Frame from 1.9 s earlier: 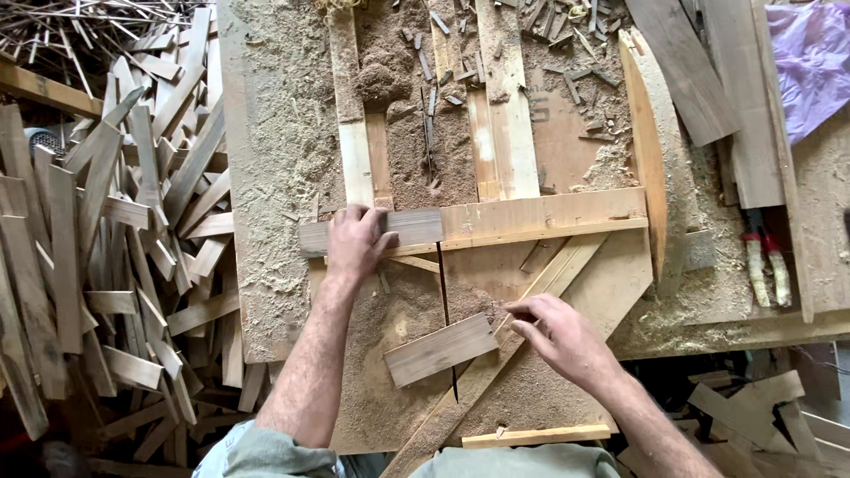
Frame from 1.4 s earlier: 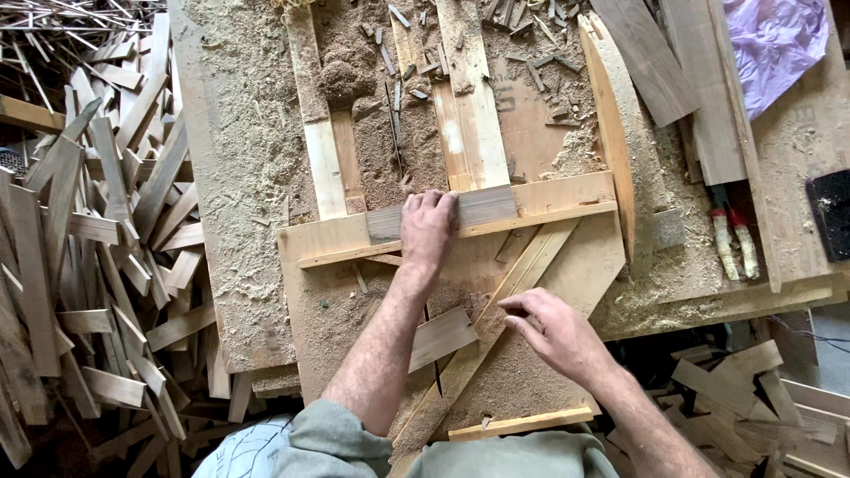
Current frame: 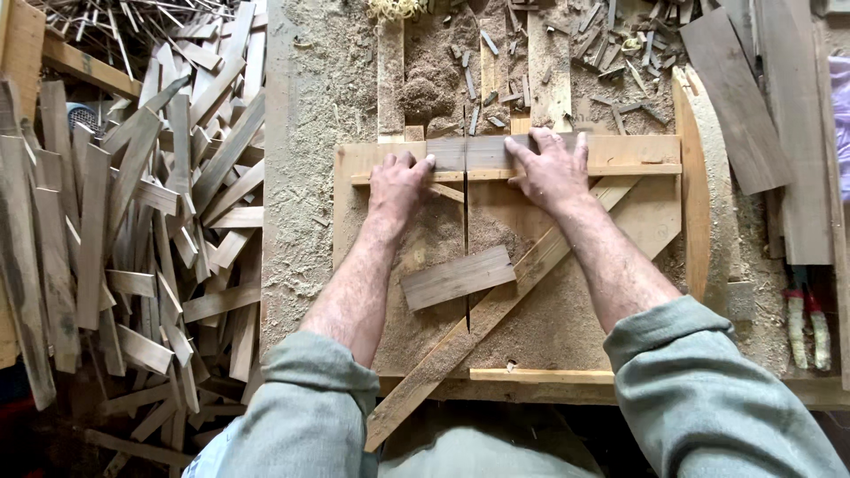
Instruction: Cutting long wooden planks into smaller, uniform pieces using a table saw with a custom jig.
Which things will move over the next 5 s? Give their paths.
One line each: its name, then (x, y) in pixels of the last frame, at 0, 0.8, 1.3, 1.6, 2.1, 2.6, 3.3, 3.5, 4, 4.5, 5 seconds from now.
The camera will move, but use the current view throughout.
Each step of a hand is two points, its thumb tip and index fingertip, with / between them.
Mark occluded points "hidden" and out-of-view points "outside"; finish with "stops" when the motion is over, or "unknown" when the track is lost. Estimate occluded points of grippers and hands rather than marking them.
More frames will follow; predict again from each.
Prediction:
wooden crosscut sled jig: (498, 250) (499, 349) (499, 349) (499, 349) (499, 349) (499, 349) (499, 349) (499, 349) (497, 341) (497, 288) (499, 240)
short gray-brown plank: (505, 151) (505, 439) (504, 435) (494, 432) (496, 435) (488, 425) stops
medium gray-brown plank: (737, 101) (737, 101) (737, 101) (717, 104) (752, 115) (418, 340) (377, 253) (377, 252) (376, 251) (379, 200) (380, 156)
left hand: (426, 196)/(430, 171) (487, 337)/(484, 322) (500, 406)/(498, 397) (487, 423)/(484, 416) (520, 426)/(517, 420) (480, 366)/(501, 342) (427, 266)/(441, 251) (429, 263)/(442, 247) (428, 293)/(440, 248) (430, 241)/(442, 197) (433, 194)/(442, 153)
right hand: (517, 186)/(507, 151) (512, 357)/(520, 325) (760, 173)/(803, 152) (733, 179)/(754, 174) (788, 172)/(785, 180) (528, 328)/(515, 317) (505, 343)/(499, 327) (501, 323)/(495, 308) (504, 285)/(508, 266) (512, 228)/(516, 218) (513, 179)/(518, 167)

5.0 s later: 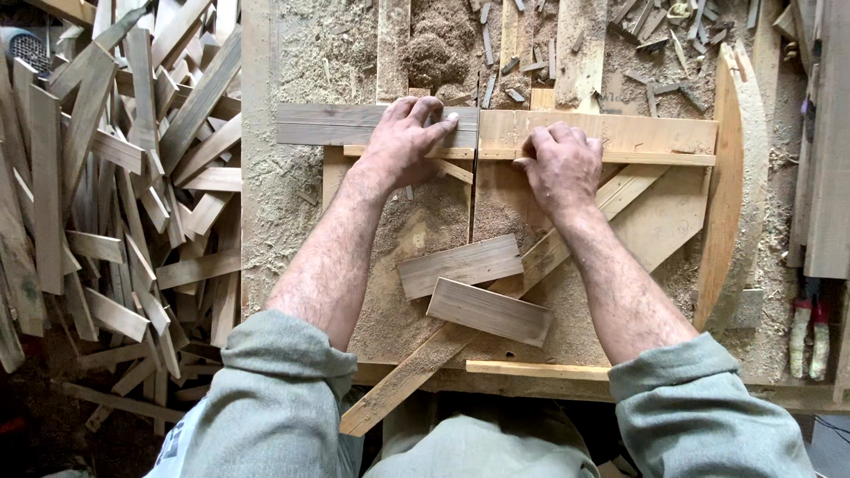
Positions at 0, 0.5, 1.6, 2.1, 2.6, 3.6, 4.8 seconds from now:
wooden crosscut sled jig: (505, 231) (497, 321) (499, 325) (502, 279) (503, 245) (492, 330) (492, 330)
short rectangular wood piece: (460, 266) (460, 266) (460, 266) (460, 266) (460, 266) hidden outside
medium gray-brown plank: (377, 126) (374, 222) (494, 231) (496, 180) (502, 143) (467, 365) outside
left hand: (436, 176)/(449, 129) (411, 260)/(428, 212) (506, 260)/(518, 224) (414, 215)/(416, 179) (417, 177)/(421, 144) (376, 355)/(379, 335) outside
right hand: (526, 164)/(534, 152) (527, 254)/(527, 249) (532, 260)/(542, 199) (528, 212)/(530, 167) (536, 173)/(531, 130) (496, 379)/(493, 356) outside

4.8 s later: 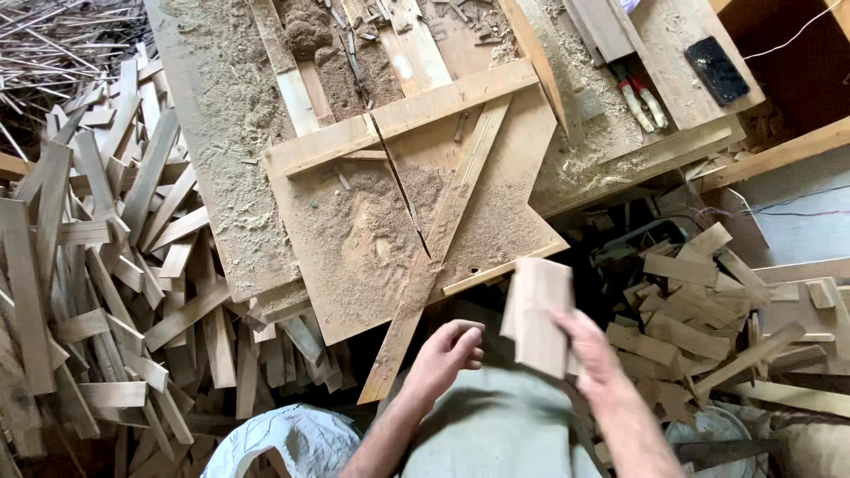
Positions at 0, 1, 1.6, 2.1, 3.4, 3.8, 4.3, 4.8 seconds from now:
wooden crosscut sled jig: (425, 206) (425, 206) (425, 206) (425, 206) (425, 206) (425, 206) (425, 206) (421, 177)
medium gray-brown plank: (543, 316) outside hidden hidden hidden hidden hidden hidden
long plank with angled end: (598, 24) (598, 24) (598, 24) outside (244, 197) (255, 193) (257, 189) (250, 171)
left hand: (475, 328)/(484, 329) outside (302, 367)/(311, 356) (391, 305)/(398, 305) (226, 188)/(226, 200) (238, 211)/(226, 223) (345, 177)/(345, 139) (334, 154)/(336, 119)
right hand: (555, 306)/(549, 303) (355, 453)/(338, 428) (482, 247)/(474, 233) (616, 70)/(604, 79) (377, 143)/(374, 134) (379, 157)/(367, 136) (409, 145)/(401, 125) (427, 115)/(424, 101)

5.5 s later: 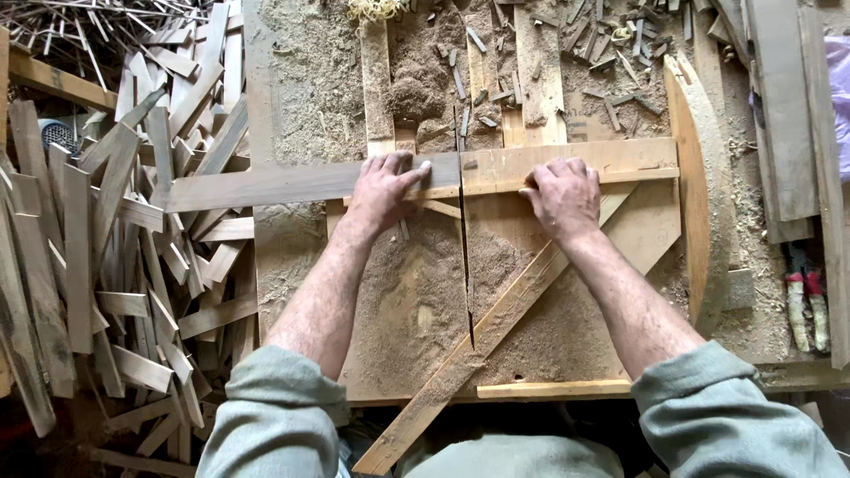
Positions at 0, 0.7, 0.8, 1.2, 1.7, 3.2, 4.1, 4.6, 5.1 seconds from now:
wooden crosscut sled jig: (498, 266) (498, 330) (498, 330) (498, 330) (498, 330) (498, 330) (498, 303) (494, 240) (504, 336)
long plank with angled end: (313, 183) (336, 251) (357, 247) (421, 243) (431, 241) (440, 246) (479, 211) (480, 147) (516, 258)
left hand: (412, 213)/(429, 173) (438, 271)/(447, 236) (461, 267)/(468, 234) (534, 257)/(539, 226) (454, 277)/(447, 231) (482, 270)/(488, 239) (405, 248)/(408, 215) (402, 189)/(407, 158) (403, 261)/(400, 235)
right hand: (531, 194)/(535, 184) (560, 263)/(563, 234) (597, 292)/(599, 266) (617, 298)/(623, 270) (523, 263)/(517, 221) (519, 352)/(517, 337) (524, 232)/(515, 193) (519, 171)/(507, 133) (522, 263)/(523, 254)

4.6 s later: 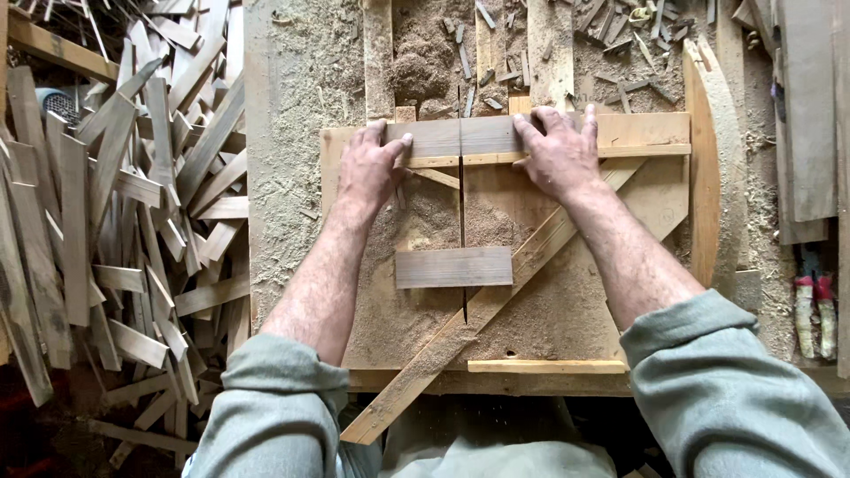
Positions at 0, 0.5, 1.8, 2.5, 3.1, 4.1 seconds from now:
wooden crosscut sled jig: (495, 232) (501, 331) (498, 337) stops
long plank with angled end: (486, 135) (517, 250) (464, 382) (479, 381) stops
long weathered plank: outside outside outside (733, 174) (269, 253) (299, 250)
left hand: (404, 175)/(409, 143) (401, 249)/(398, 222) (533, 415)/(532, 395) (530, 365)/(533, 330) (271, 249)/(274, 250) (348, 256)/(329, 241)
right hand: (525, 162)/(515, 121) (523, 257)/(524, 248) (822, 375)/outside (796, 398)/(786, 363) (463, 265)/(460, 241) (468, 268)/(458, 238)

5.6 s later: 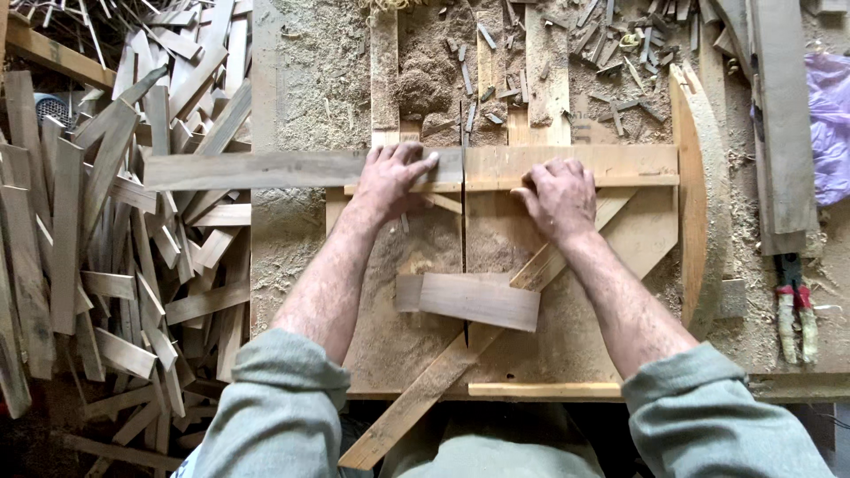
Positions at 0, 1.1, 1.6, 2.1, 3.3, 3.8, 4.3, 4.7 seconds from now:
wooden crosscut sled jig: (498, 262) (487, 325) (487, 325) (487, 325) (493, 286) (493, 250) (493, 341) (493, 341)
long weathered plank: (305, 170) (306, 245) (385, 242) (415, 241) (413, 195) (421, 156) (362, 246) (454, 242)
short weathered wood piece: hidden hidden hidden hidden hidden hidden (482, 306) (469, 383)
left hand: (425, 209)/(436, 160) (430, 274)/(432, 236) (511, 269)/(514, 234) (540, 263)/(541, 230) (409, 235)/(419, 192) (403, 194)/(418, 156) (427, 274)/(432, 241) (517, 266)/(519, 240)

